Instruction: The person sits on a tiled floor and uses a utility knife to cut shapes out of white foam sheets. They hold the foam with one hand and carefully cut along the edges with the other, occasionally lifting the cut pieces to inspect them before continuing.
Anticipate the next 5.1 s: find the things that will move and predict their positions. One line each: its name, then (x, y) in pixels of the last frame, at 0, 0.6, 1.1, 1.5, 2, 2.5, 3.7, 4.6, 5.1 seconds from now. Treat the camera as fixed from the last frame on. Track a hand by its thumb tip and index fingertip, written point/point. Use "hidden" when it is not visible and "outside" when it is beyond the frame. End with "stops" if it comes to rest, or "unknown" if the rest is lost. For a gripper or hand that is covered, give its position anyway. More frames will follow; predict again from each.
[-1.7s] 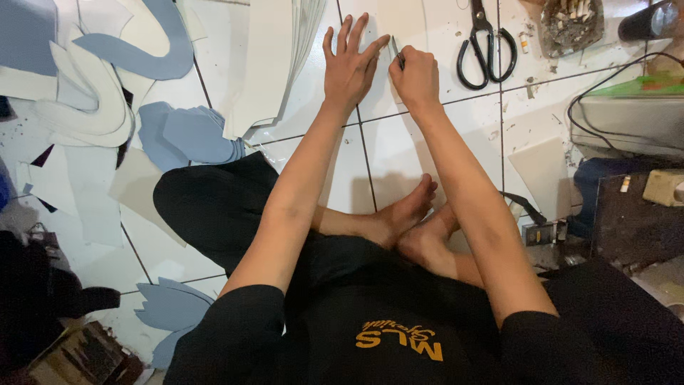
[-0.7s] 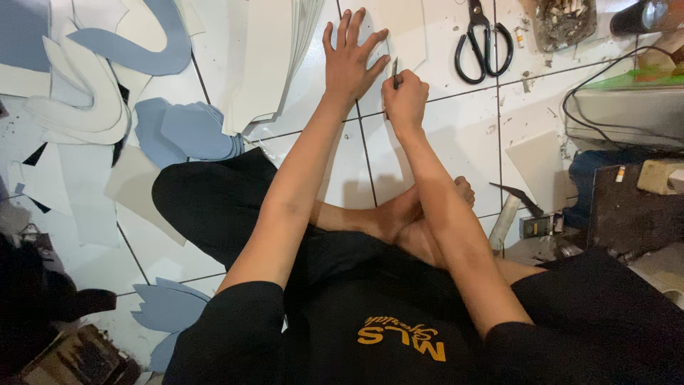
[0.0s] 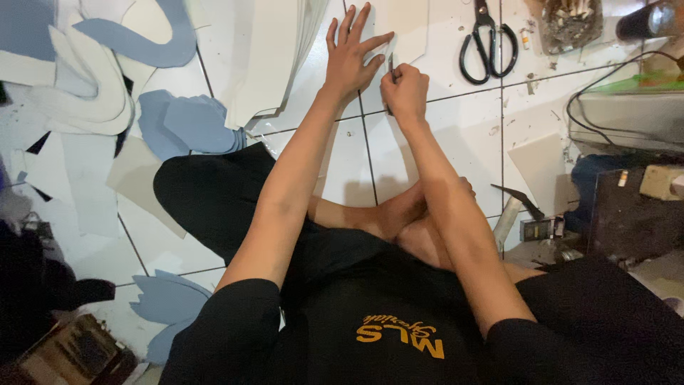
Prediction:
black utility knife: (392, 71) (393, 79) (394, 94) (400, 102) (441, 120) hidden hidden hidden hidden
curved white foam piece: (404, 24) (405, 23) (405, 27) (405, 25) (391, 18) (363, 114) (401, 172) (378, 165) (352, 163)
left hand: (383, 56)/(393, 35) (383, 57)/(393, 36) (382, 58)/(393, 36) (381, 58)/(393, 36) (356, 79)/(361, 51) (339, 101)/(347, 101) (396, 176)/(404, 171) (409, 191)/(379, 161) (348, 133)/(362, 161)
right hand: (392, 74)/(393, 87) (396, 84)/(401, 94) (395, 97)/(401, 104) (399, 103)/(403, 109) (438, 125)/(448, 116) (433, 94)/(435, 83) (412, 156)/(412, 161) (400, 142)/(405, 136) (412, 119)/(418, 125)

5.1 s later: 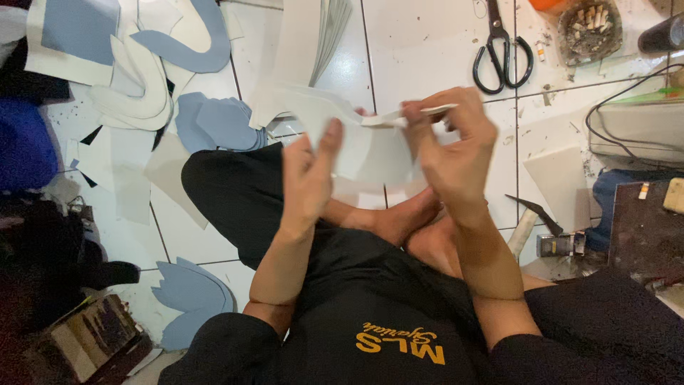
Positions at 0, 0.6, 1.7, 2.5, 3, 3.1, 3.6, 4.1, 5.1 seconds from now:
curved white foam piece: (347, 141) (190, 144) (296, 97) (304, 86) (302, 100) (274, 88) (256, 87) (309, 83) (362, 105)
thin white foam strip: (404, 115) (560, 40) (557, 151) stops
thin white foam strip: hidden hidden hidden hidden (401, 124) (417, 115) hidden hidden (530, 103)
left hand: (342, 110)/(356, 140) (82, 134)/(99, 122) (356, 140)/(343, 131) (358, 157)/(347, 162) (326, 101)/(318, 88) (304, 89)/(298, 74) (274, 97)/(250, 59) (298, 82)/(297, 56) (303, 105)/(307, 104)
right hand: (404, 103)/(410, 110) (604, 33)/(595, 50) (367, 144)/(373, 118) (370, 144)/(370, 145) (418, 136)/(419, 126) (450, 121)/(449, 111) (545, 98)/(537, 90) (450, 99)/(458, 96) (437, 78)/(449, 68)

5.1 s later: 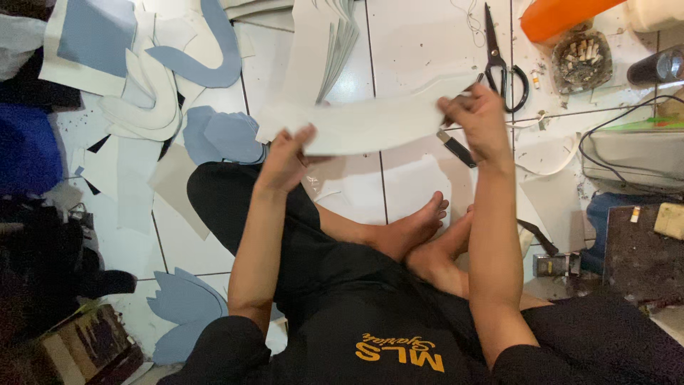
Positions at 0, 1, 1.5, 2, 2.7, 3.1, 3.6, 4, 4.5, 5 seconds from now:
black utility knife: (457, 149) (453, 151) (451, 152) (452, 147) (453, 153) (451, 153) (467, 104) (420, 106) (458, 37) (465, 36)
curved white foam piece: (369, 125) (338, 23) outside (237, 88) (120, 229) (172, 223) stops
curved white foam piece: hidden (302, 63) (302, 63) (302, 63) (302, 63) (302, 63) (309, 47) (296, 51) stops
right hand: (439, 102)/(451, 93) (456, 175)/(466, 152) (454, 176)/(467, 156) (454, 169)/(465, 152) (456, 171)/(467, 153) (455, 171)/(466, 157) (455, 114)/(461, 113) (410, 96)/(402, 107) (449, 24)/(444, 40) (452, 40)/(455, 32)

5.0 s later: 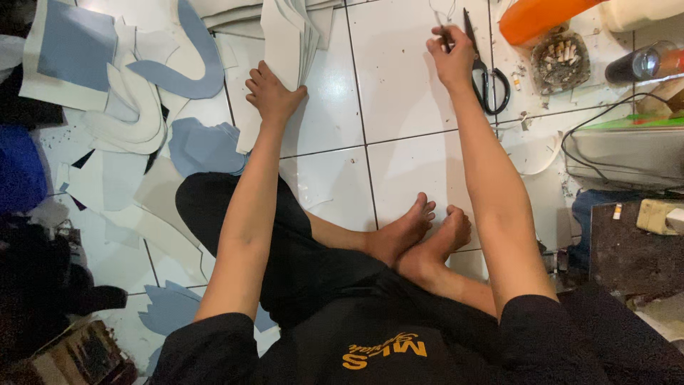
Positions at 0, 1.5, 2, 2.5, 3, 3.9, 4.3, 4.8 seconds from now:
black utility knife: (445, 36) (378, 88) (460, 51) (423, 76) (416, 39) (385, 42) stops
curved white foam piece: (279, 51) (241, 76) (387, 92) (399, 100) (406, 103) (397, 105) stops
left hand: (305, 91)/(266, 67) (285, 95)/(236, 99) (404, 94)/(365, 82) (368, 62)/(374, 38) (374, 59)/(377, 37) (377, 56)/(375, 40) (377, 56)/(375, 39) (377, 56)/(375, 34)
right hand: (433, 40)/(435, 32) (396, 89)/(389, 82) (439, 47)/(449, 56) (405, 92)/(422, 78) (411, 48)/(416, 47) (384, 45)/(384, 45) stops

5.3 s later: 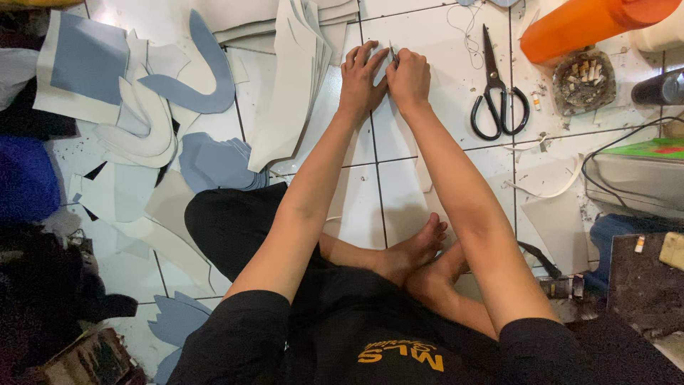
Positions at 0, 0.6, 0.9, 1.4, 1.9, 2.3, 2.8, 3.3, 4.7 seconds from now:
black utility knife: (393, 58) (396, 64) (397, 68) (399, 79) (402, 87) (434, 78) (433, 65) (405, 58) (403, 59)
curved white foam piece: (406, 122) (408, 124) (408, 123) (408, 123) (410, 122) (412, 106) (413, 98) (412, 106) (410, 107)
left hand: (390, 71)/(388, 52) (391, 73)/(389, 51) (388, 74)/(389, 52) (377, 64)/(388, 53) (390, 75)/(389, 52) (392, 65)/(386, 36) (399, 99)/(396, 72) (397, 104)/(399, 72) (397, 104)/(399, 73)
right hand: (396, 63)/(399, 66) (398, 71)/(401, 75) (398, 75)/(402, 79) (402, 86)/(405, 91) (405, 93)/(407, 97) (434, 83)/(438, 85) (431, 68)/(433, 71) (405, 63)/(405, 63) (407, 66)/(410, 67)

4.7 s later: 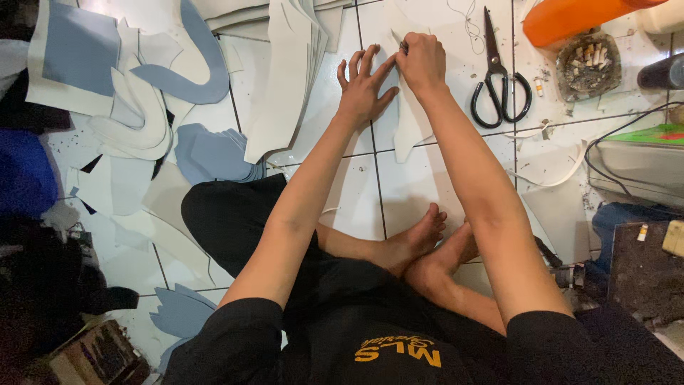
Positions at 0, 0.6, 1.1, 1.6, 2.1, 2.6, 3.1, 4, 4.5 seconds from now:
black utility knife: (401, 43) (403, 43) (402, 44) (404, 58) (405, 73) (405, 72) (407, 86) (410, 86) (410, 97)
curved white foam piece: (407, 93) (410, 90) (408, 87) (410, 81) (415, 56) (415, 56) (416, 60) stops
right hand: (405, 50)/(407, 51) (405, 51)/(408, 57) (403, 51)/(406, 57) (407, 66)/(407, 69) (407, 79)/(408, 82) (407, 80)/(408, 82) (406, 92)/(410, 97) (410, 93)/(414, 97) (409, 104)/(411, 110)

